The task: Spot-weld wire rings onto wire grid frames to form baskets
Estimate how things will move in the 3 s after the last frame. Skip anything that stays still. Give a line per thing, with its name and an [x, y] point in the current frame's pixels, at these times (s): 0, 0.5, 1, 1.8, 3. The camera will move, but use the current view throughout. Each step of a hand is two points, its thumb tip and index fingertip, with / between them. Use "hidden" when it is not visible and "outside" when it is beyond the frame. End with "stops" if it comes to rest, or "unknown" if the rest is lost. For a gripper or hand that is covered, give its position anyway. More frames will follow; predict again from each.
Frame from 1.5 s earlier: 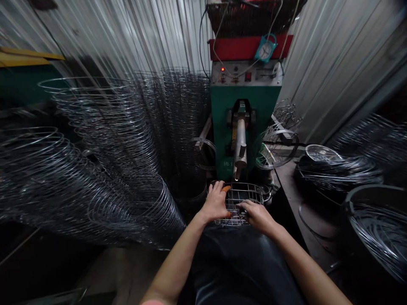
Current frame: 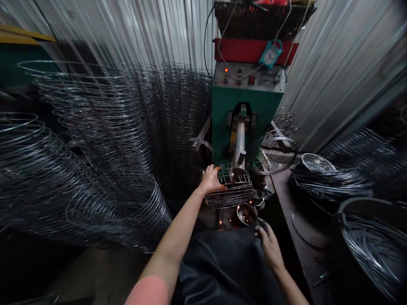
wire grid basket: [229, 186] [228, 185] [225, 190] [233, 210] [233, 193]
bunch of short metal pieces: [261, 225] [272, 228] [266, 237] [236, 214] [237, 197]
left hand: [227, 189]/[222, 169] [212, 203]/[202, 173] [213, 198]/[203, 180] [225, 219]/[224, 190] [229, 197]/[226, 176]
right hand: [257, 227]/[257, 221] [271, 224]/[271, 224] [260, 242]/[256, 236] [236, 219]/[228, 211] [236, 199]/[233, 193]

